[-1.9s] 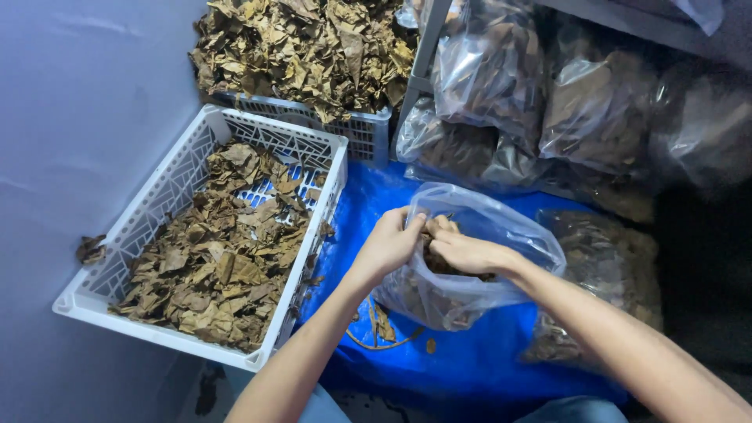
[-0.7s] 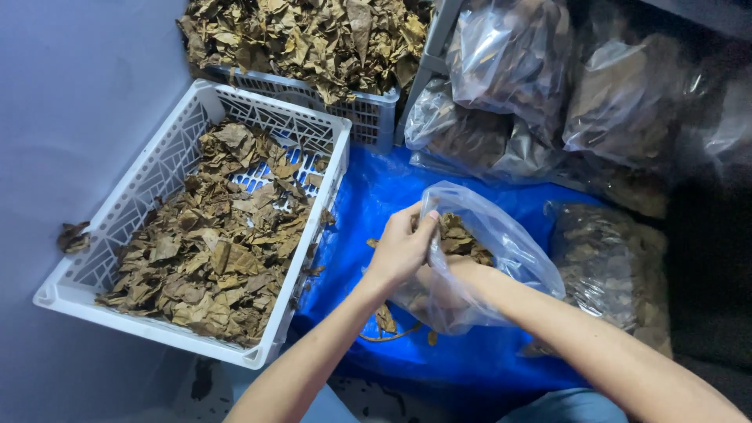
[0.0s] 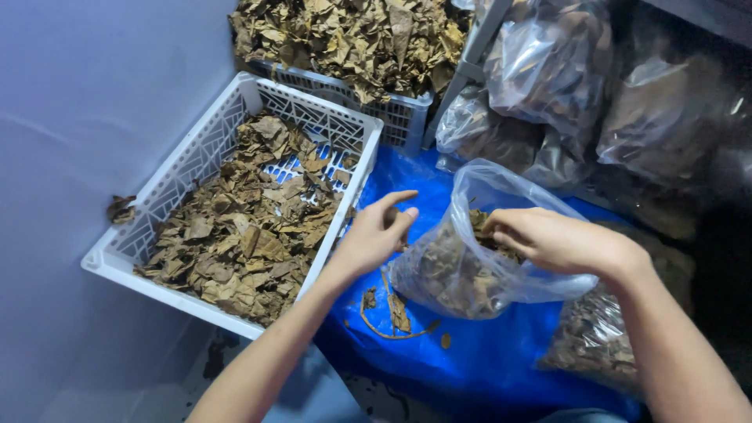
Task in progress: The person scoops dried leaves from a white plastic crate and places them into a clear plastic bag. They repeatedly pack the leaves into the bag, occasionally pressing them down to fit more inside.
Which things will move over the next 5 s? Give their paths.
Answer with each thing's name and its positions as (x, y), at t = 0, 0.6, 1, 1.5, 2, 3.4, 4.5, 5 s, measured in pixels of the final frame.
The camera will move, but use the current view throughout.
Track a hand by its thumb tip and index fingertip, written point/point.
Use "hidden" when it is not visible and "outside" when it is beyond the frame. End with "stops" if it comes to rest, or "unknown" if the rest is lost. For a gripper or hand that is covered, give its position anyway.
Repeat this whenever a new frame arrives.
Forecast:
handful of dried leaves: hidden hidden hidden hidden (317, 172) (394, 259) (385, 269) (382, 270)
left hand: (409, 212)/(413, 196) (261, 258)/(239, 220) (260, 267)/(236, 216) (261, 268)/(240, 221) (231, 207)/(233, 193) (382, 239)/(401, 233) (367, 247)/(390, 231) (357, 240)/(393, 228)
right hand: (500, 240)/(490, 239) (292, 234)/(286, 218) (270, 262)/(245, 228) (281, 205)/(269, 201) (324, 177)/(310, 165) (383, 254)/(364, 241) (370, 257)/(357, 254) (366, 254)/(368, 268)

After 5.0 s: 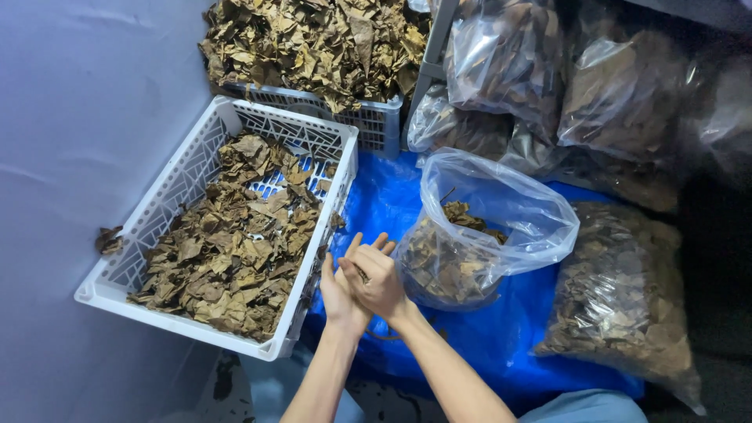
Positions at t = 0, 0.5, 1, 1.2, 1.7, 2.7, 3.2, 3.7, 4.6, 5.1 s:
open clear plastic bag of leaves: (479, 235) (479, 235) (479, 235) (467, 236) (464, 236) (462, 247) (469, 238) stops
handful of dried leaves: (360, 273) (348, 267) (440, 197) hidden hidden hidden hidden hidden hidden hidden
left hand: (332, 246)/(368, 231) (362, 244)/(351, 230) (439, 159)/(436, 204) (519, 181)/(491, 208) (494, 243)/(504, 217) (477, 263)/(484, 241) (476, 264)/(477, 267) (443, 255)/(469, 232) (411, 247)/(435, 214) (439, 249)/(456, 213)
right hand: (341, 259)/(346, 273) (332, 262)/(330, 235) (459, 198)/(469, 166) (542, 215)/(570, 172) (564, 222)/(545, 207) (554, 232)/(544, 215) (547, 231)/(550, 208) (560, 231)/(551, 211) (533, 256)/(560, 230) (540, 270)/(547, 220)

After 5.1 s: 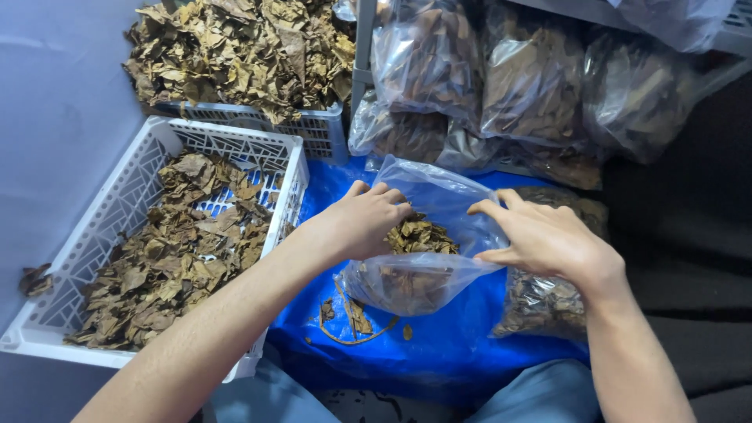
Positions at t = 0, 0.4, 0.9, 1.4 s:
left hand: (386, 250)/(399, 213) (320, 214)/(328, 193) (198, 278)/(178, 235) (210, 312)/(187, 269)
right hand: (477, 259)/(481, 211) (462, 231)/(468, 188) (354, 204)/(349, 182) (246, 284)/(205, 253)

